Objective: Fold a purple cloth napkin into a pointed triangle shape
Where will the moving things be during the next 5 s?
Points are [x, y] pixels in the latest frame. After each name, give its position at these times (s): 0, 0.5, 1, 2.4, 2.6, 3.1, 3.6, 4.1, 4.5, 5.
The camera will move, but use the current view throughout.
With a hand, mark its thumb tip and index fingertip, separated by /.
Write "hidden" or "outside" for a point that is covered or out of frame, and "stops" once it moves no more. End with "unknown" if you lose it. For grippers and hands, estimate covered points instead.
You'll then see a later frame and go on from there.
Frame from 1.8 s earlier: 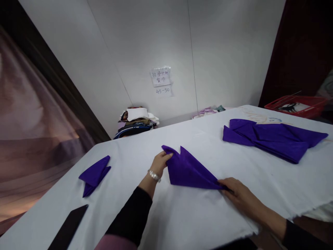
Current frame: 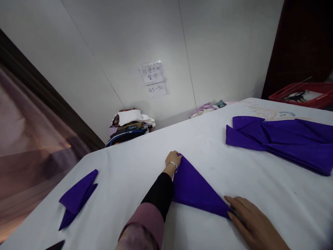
purple cloth napkin: [193, 189] [191, 189] [192, 189] [191, 188] [191, 189] [191, 188] [192, 188] [191, 191] [188, 215] [187, 247]
left hand: [182, 156]/[180, 155] [180, 157]/[179, 155] [179, 154]/[179, 153] [178, 157]/[179, 156] [178, 158]/[179, 155] [177, 157]/[179, 155] [170, 162]/[171, 161] [166, 171]/[167, 168] [134, 239]/[138, 230] outside
right hand: [231, 216]/[224, 199] [231, 215]/[224, 198] [231, 215]/[224, 198] [232, 216]/[222, 199] [232, 216]/[222, 200] [232, 217]/[222, 200] [232, 216]/[222, 201] [232, 218]/[223, 202] [235, 230]/[223, 219] [208, 184]/[204, 179]

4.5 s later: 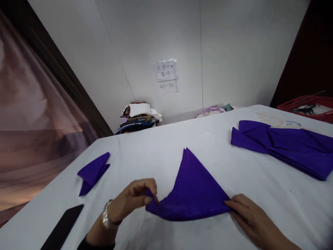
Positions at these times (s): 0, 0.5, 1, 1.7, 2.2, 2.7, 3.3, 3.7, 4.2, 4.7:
purple cloth napkin: [194, 193] [192, 216] [192, 209] [184, 195] [189, 185] [188, 181] [189, 179] [189, 177] [189, 175] [189, 174]
left hand: [153, 200]/[155, 195] outside outside [152, 185]/[154, 184] [191, 147]/[192, 148] [194, 147]/[193, 148] [196, 146]/[195, 146] [195, 145]/[193, 145] [189, 145]/[186, 146] [190, 146]/[188, 146]
right hand: [232, 212]/[223, 203] [212, 174]/[208, 170] [191, 158]/[190, 155] [196, 151]/[196, 148] [196, 150]/[196, 151] [197, 149]/[196, 151] [197, 147]/[196, 149] [197, 143]/[194, 146] [194, 146]/[191, 146] [193, 147]/[190, 147]

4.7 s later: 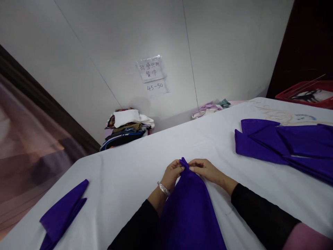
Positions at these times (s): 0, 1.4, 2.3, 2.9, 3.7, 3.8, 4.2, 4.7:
purple cloth napkin: [189, 215] [191, 217] [193, 223] [189, 230] [183, 239] [183, 244] outside [193, 213]
left hand: [186, 168]/[184, 166] [192, 164]/[191, 166] [190, 220]/[190, 197] outside/[163, 227] outside outside outside [181, 172]/[177, 159]
right hand: [191, 169]/[187, 168] [193, 160]/[194, 163] [200, 163]/[201, 166] [205, 161]/[204, 155] outside outside outside outside/[230, 247]

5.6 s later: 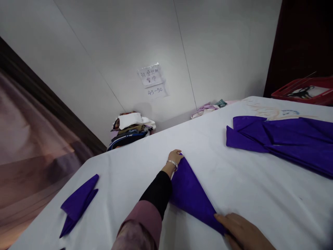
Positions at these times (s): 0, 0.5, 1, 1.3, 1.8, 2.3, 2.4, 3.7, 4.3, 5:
purple cloth napkin: [190, 193] [191, 193] [188, 190] [186, 190] [172, 187] [185, 187] [186, 192] [191, 192] [191, 191] [190, 189]
left hand: [183, 152]/[182, 152] [184, 153]/[183, 153] [181, 151]/[180, 152] [175, 149]/[172, 149] [153, 155]/[150, 152] [159, 197]/[158, 197] [161, 214]/[162, 216] [177, 217]/[180, 216] [165, 222]/[178, 215] [170, 225]/[182, 220]
right hand: [230, 233]/[214, 216] [226, 235]/[215, 213] [223, 230]/[217, 210] [219, 219]/[214, 191] [202, 192]/[199, 188] [222, 179]/[216, 180] [225, 187]/[217, 188] [210, 201]/[205, 200] [214, 199]/[207, 198] [234, 169]/[228, 164]

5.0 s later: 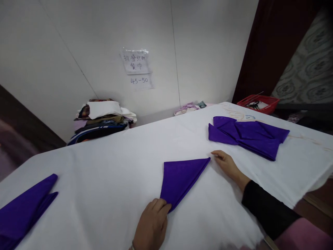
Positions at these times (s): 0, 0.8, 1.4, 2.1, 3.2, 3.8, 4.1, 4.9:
left hand: [162, 213]/[174, 207] [160, 210]/[169, 203] [155, 205]/[163, 200] [156, 205]/[163, 199] [156, 207]/[163, 199] [187, 185]/[184, 181] [183, 182]/[183, 182] [179, 187]/[183, 186]
right hand: [215, 158]/[210, 155] [210, 160]/[206, 158] [209, 165]/[205, 163] [211, 168]/[206, 163] [209, 169]/[204, 164] [207, 172]/[202, 166] [205, 168]/[203, 167] [210, 171]/[206, 167]

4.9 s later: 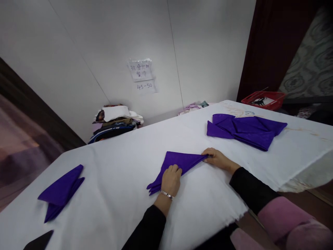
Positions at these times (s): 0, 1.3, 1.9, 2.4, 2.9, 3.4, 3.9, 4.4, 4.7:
left hand: [177, 173]/[181, 173] [176, 172]/[180, 171] [176, 174]/[181, 172] [176, 179]/[181, 171] [176, 180]/[181, 172] [166, 192]/[172, 183] [161, 195]/[169, 185] [155, 192]/[161, 187] [158, 201]/[167, 195]
right hand: [204, 160]/[201, 157] [205, 157]/[203, 157] [207, 155]/[206, 156] [209, 153]/[203, 152] [194, 177]/[188, 163] [198, 172]/[194, 159] [181, 189]/[174, 175] [186, 184]/[179, 173] [182, 194]/[174, 180]

